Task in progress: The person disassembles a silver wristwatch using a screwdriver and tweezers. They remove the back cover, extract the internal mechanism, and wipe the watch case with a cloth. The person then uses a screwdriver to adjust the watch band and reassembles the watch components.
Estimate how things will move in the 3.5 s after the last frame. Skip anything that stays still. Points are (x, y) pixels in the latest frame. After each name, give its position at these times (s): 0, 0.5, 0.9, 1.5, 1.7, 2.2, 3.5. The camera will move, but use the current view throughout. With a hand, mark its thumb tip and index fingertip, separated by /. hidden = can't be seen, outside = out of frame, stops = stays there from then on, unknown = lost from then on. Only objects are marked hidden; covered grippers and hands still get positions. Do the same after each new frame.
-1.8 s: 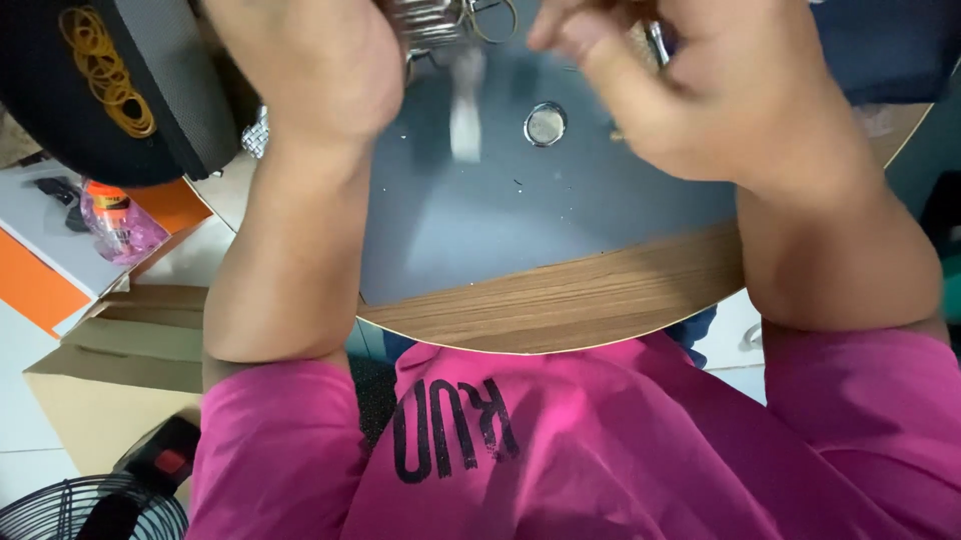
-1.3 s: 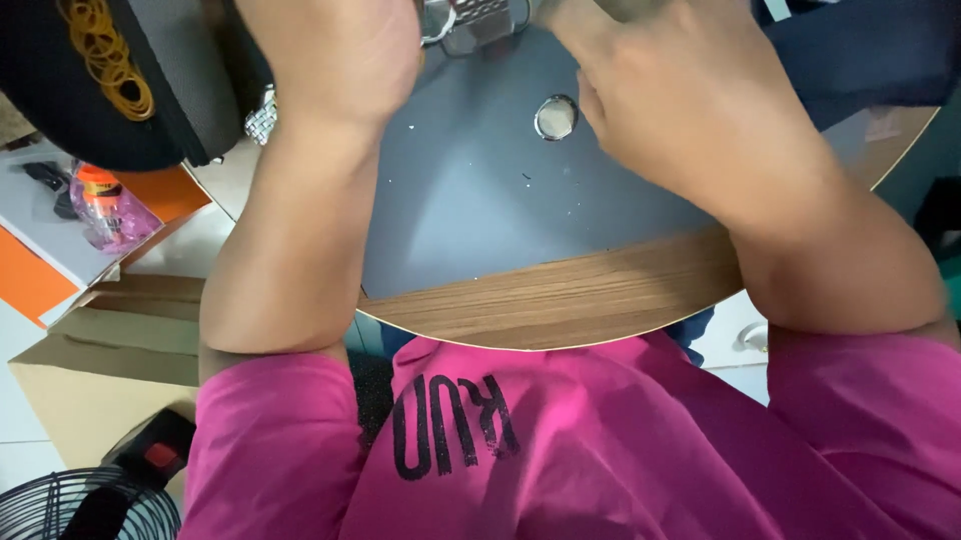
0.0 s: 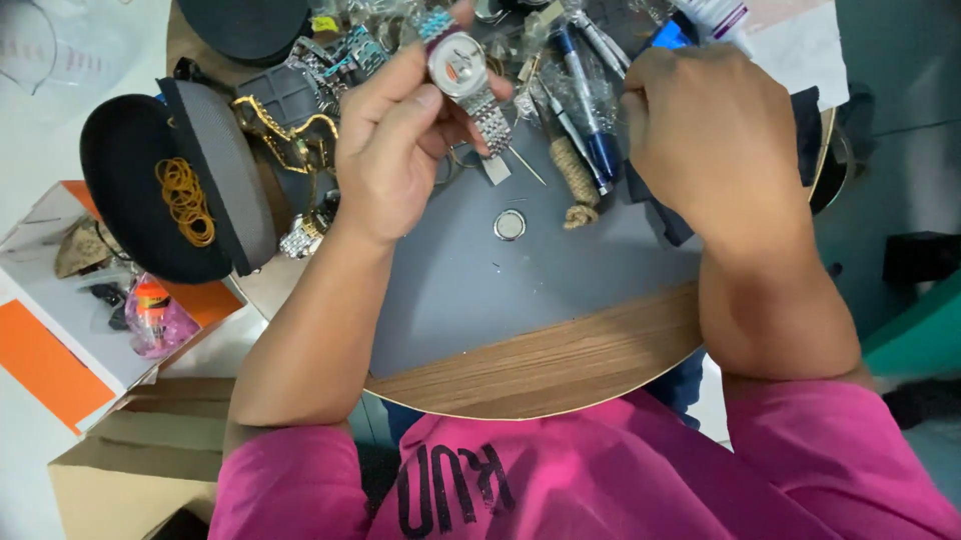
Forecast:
silver wristwatch: (459, 67) (461, 71) (460, 74) (453, 70) (452, 68) (452, 65) (490, 83)
metal tweezers: hidden hidden hidden hidden hidden (652, 58) (615, 100)
left hand: (432, 88)/(465, 19) (440, 92)/(473, 37) (443, 91)/(477, 38) (444, 92)/(462, 23) (443, 91)/(461, 20) (436, 82)/(461, 17) (481, 116)/(492, 65)
right hand: (642, 94)/(641, 102) (647, 115)/(657, 124) (662, 124)/(697, 139) (660, 152)/(672, 140) (657, 158)/(659, 141) (677, 63)/(676, 42) (587, 108)/(608, 75)

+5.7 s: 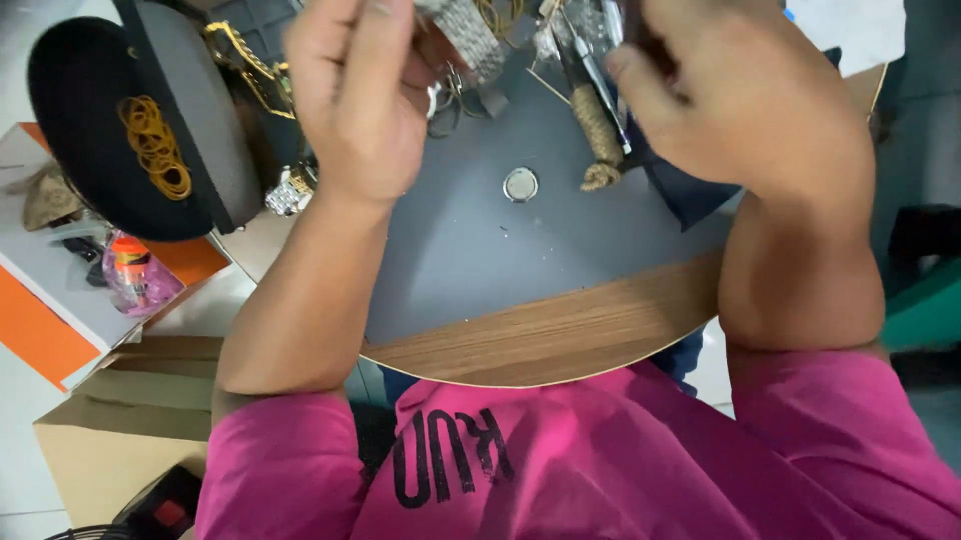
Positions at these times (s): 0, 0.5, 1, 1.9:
silver wristwatch: (463, 30) (452, 45) (443, 57) (484, 41)
metal tweezers: (625, 52) (634, 132) (642, 193) (624, 183)
right hand: (640, 57)/(657, 69) (648, 123)/(669, 151) (627, 118)/(654, 143) (650, 7)/(664, 36)

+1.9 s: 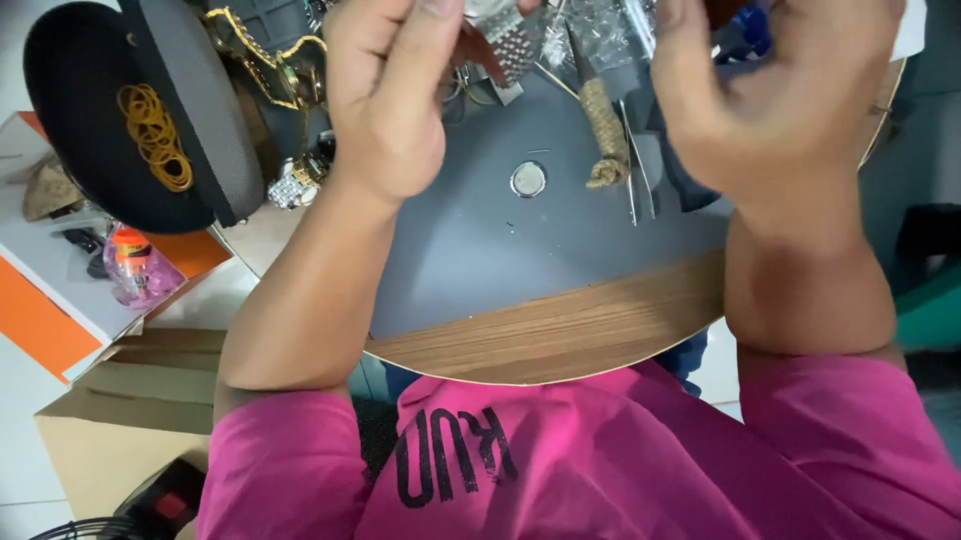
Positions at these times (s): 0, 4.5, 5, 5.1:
silver wristwatch: (499, 27) (515, 53) (524, 32) (524, 30)
silver precision screwdriver with purple band: hidden (667, 84) (716, 62) (687, 68)
left hand: outside (457, 13)/(488, 29) (480, 9)/(547, 24) (481, 7)/(546, 28)
right hand: outside/(687, 22) (605, 98)/(594, 76) (674, 63)/(661, 8) (663, 75)/(654, 14)

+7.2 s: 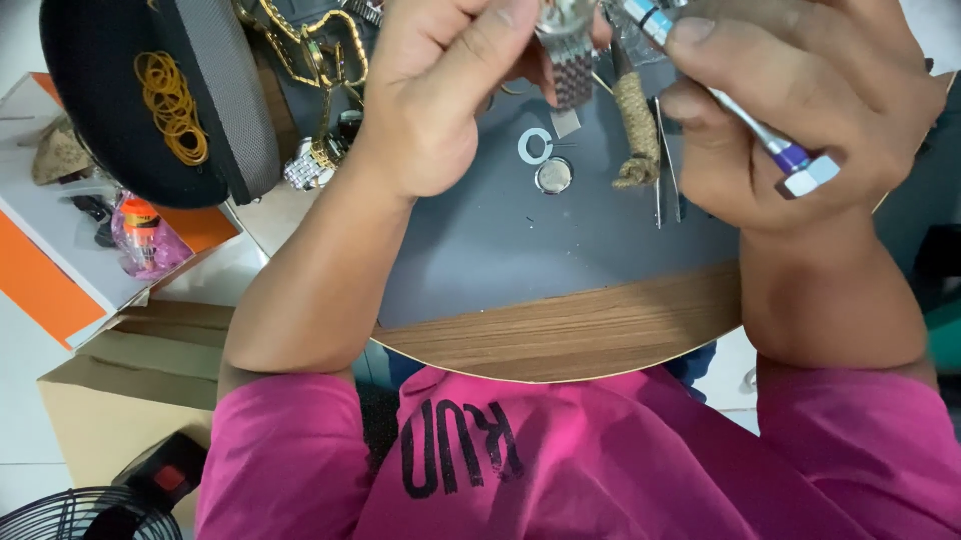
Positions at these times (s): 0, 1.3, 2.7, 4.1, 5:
silver wristwatch: (565, 30) (557, 36) (553, 51) stops
silver precision screwdriver with purple band: (724, 99) (714, 105) (700, 113) (694, 116) (699, 107)
left hand: (526, 3)/(586, 26) (516, 7)/(575, 12) (524, 3)/(525, 40) outside/(518, 31) outside/(509, 24)
right hand: (685, 80)/(685, 36) (684, 86)/(675, 49) (661, 115)/(654, 64) (647, 94)/(648, 66) (652, 98)/(652, 54)

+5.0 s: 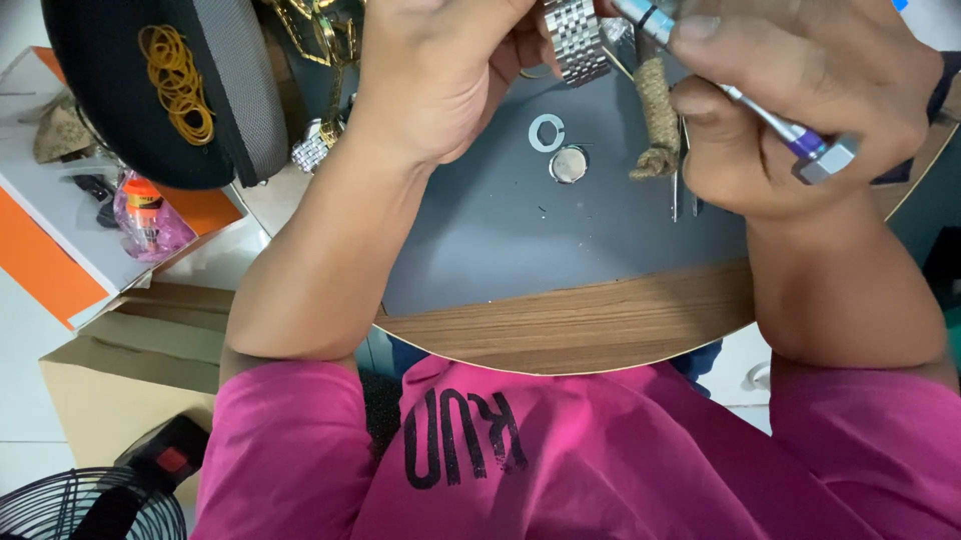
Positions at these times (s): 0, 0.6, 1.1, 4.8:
silver precision screwdriver with purple band: (733, 93) (738, 83) (768, 50) hidden
right hand: (683, 82)/(685, 35) (699, 69)/(684, 25) (708, 53)/outside unknown

